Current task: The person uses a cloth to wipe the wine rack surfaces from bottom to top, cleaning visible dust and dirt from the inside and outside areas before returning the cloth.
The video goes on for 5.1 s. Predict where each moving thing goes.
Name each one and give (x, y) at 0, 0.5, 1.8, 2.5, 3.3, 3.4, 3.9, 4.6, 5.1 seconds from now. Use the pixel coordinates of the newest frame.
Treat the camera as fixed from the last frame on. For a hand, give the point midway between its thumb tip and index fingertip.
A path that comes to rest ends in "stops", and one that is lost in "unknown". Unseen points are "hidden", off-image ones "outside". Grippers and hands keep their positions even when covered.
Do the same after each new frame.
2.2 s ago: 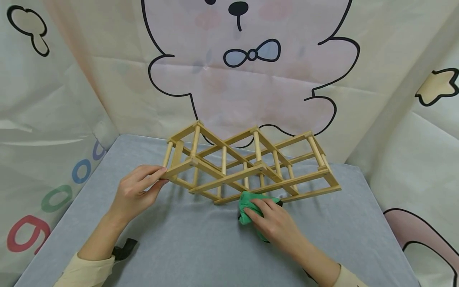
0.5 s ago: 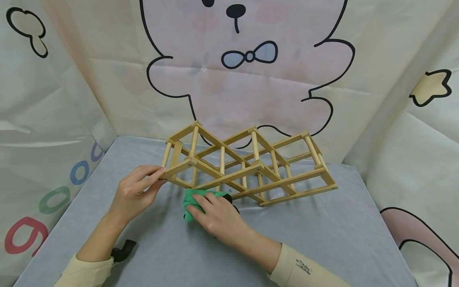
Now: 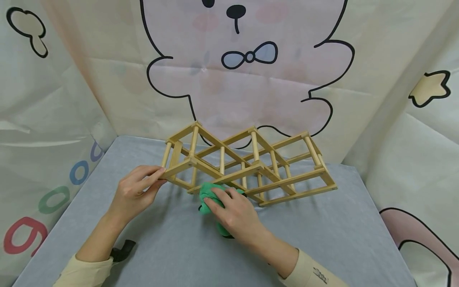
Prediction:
green cleaning cloth: (217, 203) (231, 202) (258, 213) (284, 209) (302, 217) (305, 217) (329, 209) (328, 201) (326, 200)
right hand: (209, 204) (229, 201) (255, 207) (285, 202) (302, 209) (306, 208) (333, 203) (336, 193) (334, 195)

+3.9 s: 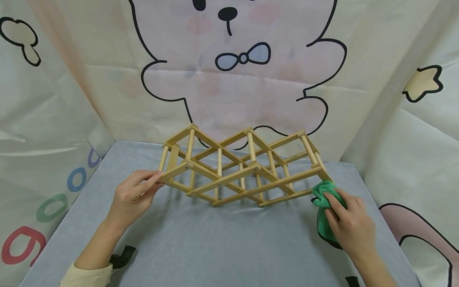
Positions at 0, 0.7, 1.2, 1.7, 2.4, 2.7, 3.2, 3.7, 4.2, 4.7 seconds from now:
green cleaning cloth: (327, 207) (325, 199) (323, 198) (297, 201) (279, 205) (271, 200) (263, 196) (252, 192) (224, 202) (213, 200)
right hand: (330, 200) (332, 191) (330, 193) (301, 197) (278, 198) (272, 193) (266, 193) (251, 191) (222, 197) (210, 195)

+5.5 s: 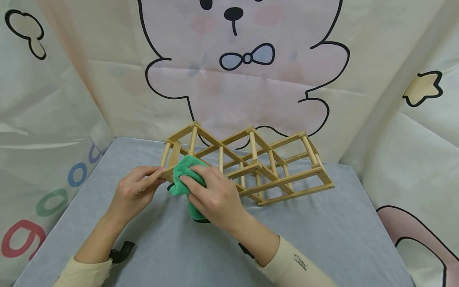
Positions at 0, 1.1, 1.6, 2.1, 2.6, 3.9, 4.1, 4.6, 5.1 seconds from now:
green cleaning cloth: (189, 183) (192, 187) (205, 196) (222, 202) (247, 196) (278, 206) (290, 204) (315, 200) (330, 213)
right hand: (186, 183) (191, 183) (203, 189) (221, 192) (249, 184) (282, 195) (296, 194) (325, 189) (340, 200)

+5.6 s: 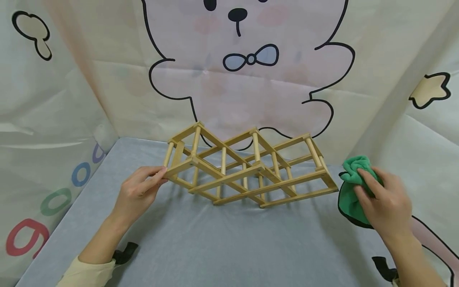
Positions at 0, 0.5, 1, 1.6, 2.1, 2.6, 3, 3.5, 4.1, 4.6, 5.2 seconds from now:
green cleaning cloth: (356, 189) (338, 158) (326, 153) (330, 160) (328, 149) (327, 129) (295, 133) (274, 148) (275, 152) (274, 151) (267, 129)
right hand: (364, 177) (344, 153) (327, 151) (333, 156) (334, 141) (334, 115) (299, 120) (273, 138) (273, 146) (273, 145) (268, 119)

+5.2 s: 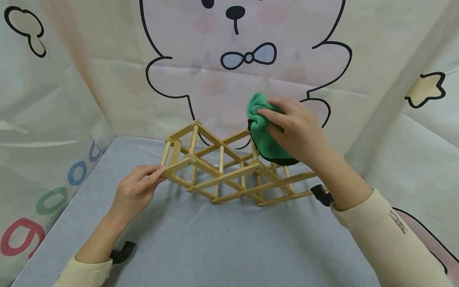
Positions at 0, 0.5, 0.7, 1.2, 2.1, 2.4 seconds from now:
green cleaning cloth: (265, 128) (220, 127) (213, 135) (215, 144) (221, 130) (248, 115)
right hand: (266, 117) (216, 115) (208, 123) (211, 136) (216, 115) (244, 96)

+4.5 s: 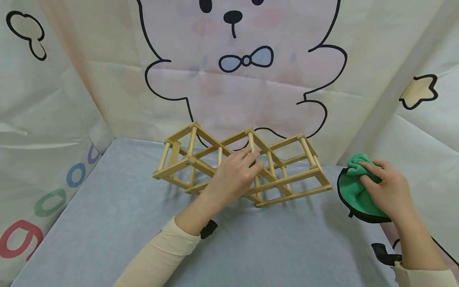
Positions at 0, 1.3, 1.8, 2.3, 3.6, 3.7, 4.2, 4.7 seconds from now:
green cleaning cloth: (361, 189) (350, 205) (350, 209) (349, 214) (310, 232) (310, 232) (320, 224) (320, 209)
wooden lattice wine rack: (241, 166) (240, 177) (238, 178) (237, 175) stops
left hand: (263, 165) (226, 160) stops
right hand: (368, 169) (356, 189) (358, 199) (358, 205) (308, 236) (307, 236) (321, 218) (319, 194)

